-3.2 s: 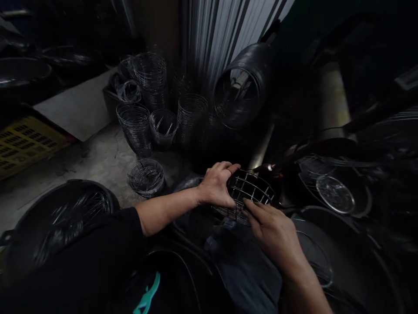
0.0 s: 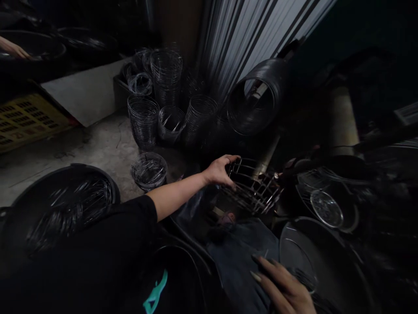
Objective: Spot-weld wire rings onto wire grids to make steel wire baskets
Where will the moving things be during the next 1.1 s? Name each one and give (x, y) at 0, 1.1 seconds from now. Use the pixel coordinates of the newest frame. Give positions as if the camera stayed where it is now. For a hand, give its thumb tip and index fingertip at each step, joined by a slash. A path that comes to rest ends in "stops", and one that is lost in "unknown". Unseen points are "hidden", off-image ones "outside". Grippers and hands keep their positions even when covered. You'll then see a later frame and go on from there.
round wire grid basket: (255, 186) (270, 191)
left hand: (238, 192)/(242, 159) (258, 199)/(265, 166)
right hand: (257, 273)/(252, 256) (269, 202)/(263, 196)

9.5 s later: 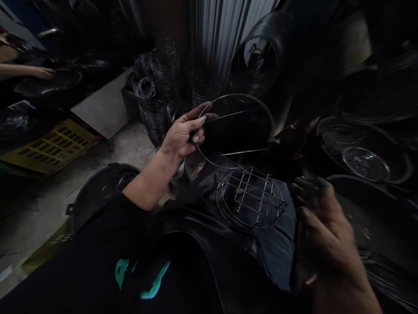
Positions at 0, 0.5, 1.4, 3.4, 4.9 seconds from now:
thin wire ring: (235, 133) (254, 187) (254, 196) (254, 197) hidden
left hand: (207, 124)/(212, 110) (236, 165)/(234, 147) (241, 172)/(246, 160) (247, 172)/(251, 155) (255, 69)/(287, 35)
right hand: (297, 206)/(313, 179) (281, 193)/(281, 181) (271, 200)/(283, 193) (279, 192)/(282, 192) (285, 212)/(293, 205)

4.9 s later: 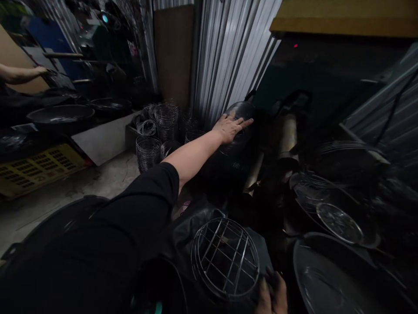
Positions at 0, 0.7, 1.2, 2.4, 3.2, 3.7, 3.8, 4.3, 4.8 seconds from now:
round wire grid basket: (226, 259) (226, 259) (230, 262) (226, 261) (238, 247) (238, 255) (237, 255) (239, 257) (235, 255)
thin wire ring: hidden (227, 234) (233, 257) (229, 256) hidden hidden hidden hidden hidden
left hand: (231, 136)/(251, 120) (209, 203)/(214, 195) (216, 225)/(221, 211) (194, 253)/(221, 215) (241, 226)/(238, 203) (235, 241)/(234, 210) (234, 243)/(234, 213) (236, 246)/(237, 216) (232, 238)/(235, 215)
right hand: (263, 280)/(273, 270) (257, 257)/(270, 241) (259, 282)/(267, 269) (248, 305)/(255, 265) outside outside outside outside outside

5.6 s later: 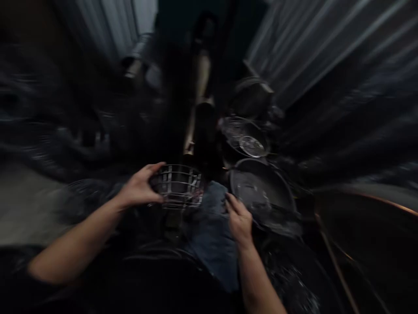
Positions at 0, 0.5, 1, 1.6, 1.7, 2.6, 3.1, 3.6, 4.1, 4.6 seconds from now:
round wire grid basket: (179, 186) (178, 185) (175, 190) (177, 189) (179, 190) (187, 162) (187, 155) (187, 149) (187, 150) (175, 172)
handful of short wire pins: (228, 199) (193, 199) (187, 206) (185, 213) (183, 211) hidden hidden (198, 159) (195, 185) (166, 207)
left hand: (165, 198)/(164, 164) (168, 198)/(167, 163) (168, 201)/(167, 166) (170, 204)/(170, 166) (172, 205)/(173, 167) (181, 178)/(175, 145) (181, 168)/(178, 137) (183, 159)/(178, 131) (177, 165)/(164, 138) (161, 187)/(154, 155)
right hand: (225, 204)/(222, 195) (196, 197)/(194, 188) (189, 210)/(187, 194) (185, 219)/(181, 207) (183, 214)/(179, 209) (192, 175)/(187, 172) (192, 162)/(186, 161) (200, 159)/(200, 149) (190, 189)/(191, 175) (172, 205)/(166, 202)

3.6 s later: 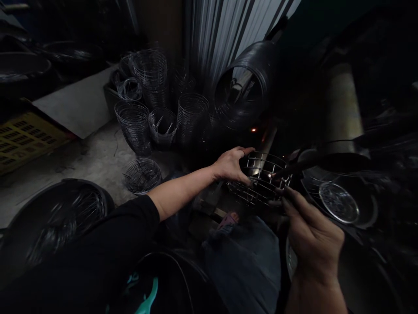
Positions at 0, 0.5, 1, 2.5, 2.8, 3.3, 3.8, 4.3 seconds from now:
round wire grid basket: (263, 178) (255, 174) (236, 196) (258, 182) (258, 179) (256, 175) (238, 205) (256, 195)
handful of short wire pins: (278, 201) (257, 225) (226, 245) hidden (278, 196) (245, 225) hidden hidden
left hand: (252, 186)/(255, 150) (238, 187)/(232, 150) (216, 205)/(219, 166) (243, 191)/(243, 156) (249, 187)/(243, 152) (235, 185)/(230, 159) (223, 210)/(229, 175) (238, 201)/(240, 165)
right hand: (282, 203)/(286, 188) (249, 227)/(253, 208) (235, 249)/(227, 239) (266, 190)/(260, 185) (281, 200)/(282, 184) (245, 226)/(243, 209) (241, 221)/(235, 210) (263, 210)/(255, 201)

